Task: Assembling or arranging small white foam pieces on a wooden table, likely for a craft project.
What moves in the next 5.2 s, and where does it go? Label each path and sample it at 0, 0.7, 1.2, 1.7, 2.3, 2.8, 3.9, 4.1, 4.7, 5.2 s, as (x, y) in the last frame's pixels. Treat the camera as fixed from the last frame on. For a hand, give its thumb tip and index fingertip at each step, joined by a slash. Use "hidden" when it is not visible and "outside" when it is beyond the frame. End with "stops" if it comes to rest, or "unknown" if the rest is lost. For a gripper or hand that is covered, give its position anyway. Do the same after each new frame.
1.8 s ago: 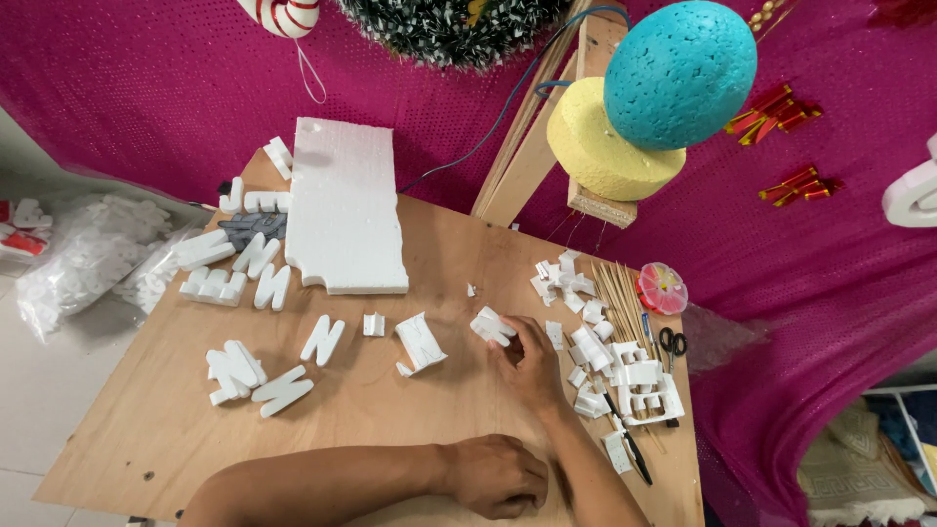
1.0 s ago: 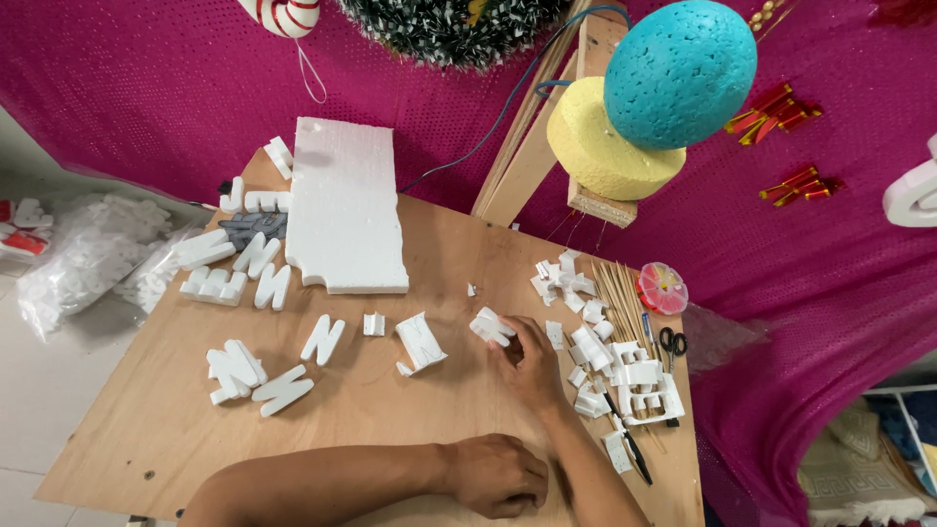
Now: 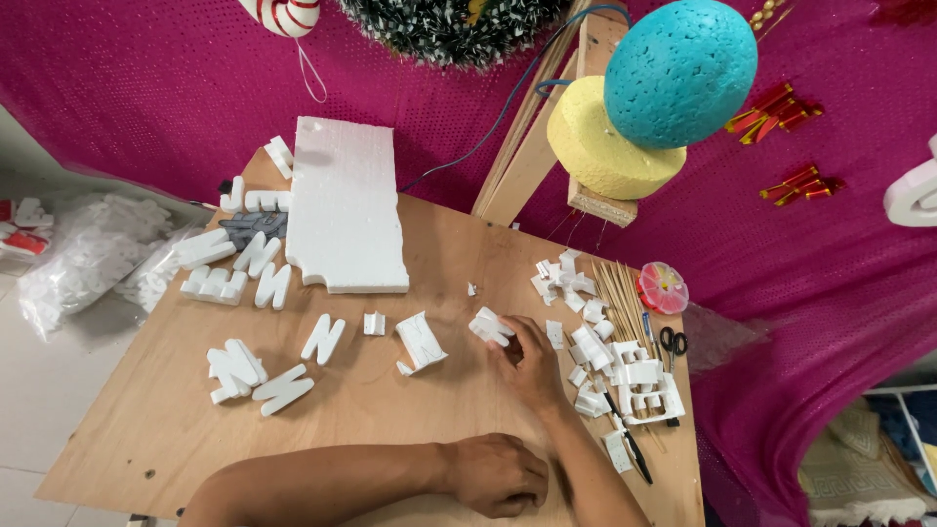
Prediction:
small white foam letter: (490, 326) (483, 334) (489, 338) (515, 319) (506, 317) (506, 314) (503, 299) (499, 293) (494, 290) (492, 290)
right hand: (491, 343)/(499, 320) (490, 348)/(490, 327) (497, 353)/(500, 331) (519, 338)/(521, 313) (520, 333)/(515, 313) (515, 327)/(516, 312) (520, 304)/(513, 292) (515, 298)/(508, 285) (503, 309)/(501, 284) (502, 311)/(500, 284)

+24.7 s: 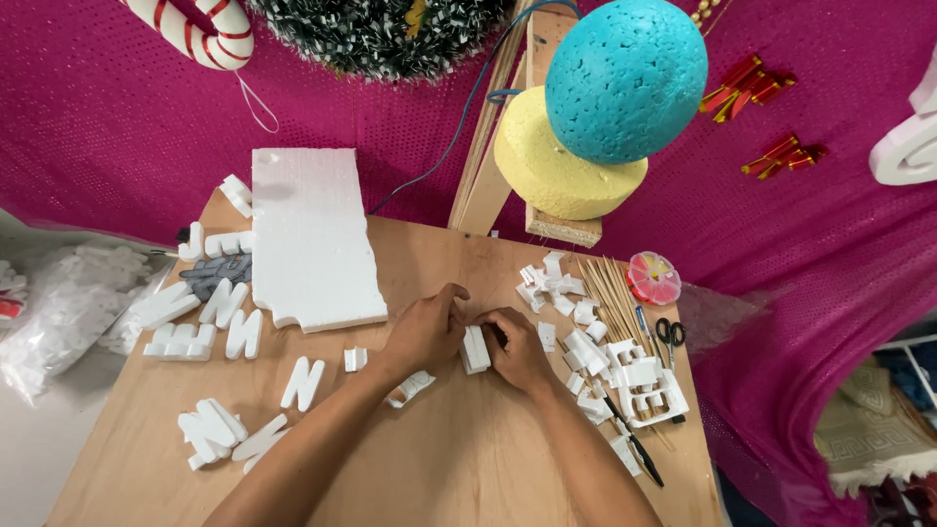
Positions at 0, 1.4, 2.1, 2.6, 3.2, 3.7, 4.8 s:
small white foam letter: (474, 350) (466, 358) (463, 364) (453, 389) (447, 415) stops
left hand: (452, 327)/(463, 300) (437, 303)/(449, 305) (411, 428)/(434, 436) (412, 413)/(419, 383) (432, 430)/(436, 405) (431, 423)/(433, 402) (427, 435)/(430, 418)
right hand: (482, 323)/(474, 324) (467, 364)/(499, 330) (454, 394)/(470, 373) (468, 403)/(470, 379) (472, 430)/(476, 386) (468, 427)/(473, 391) (453, 434)/(460, 406)

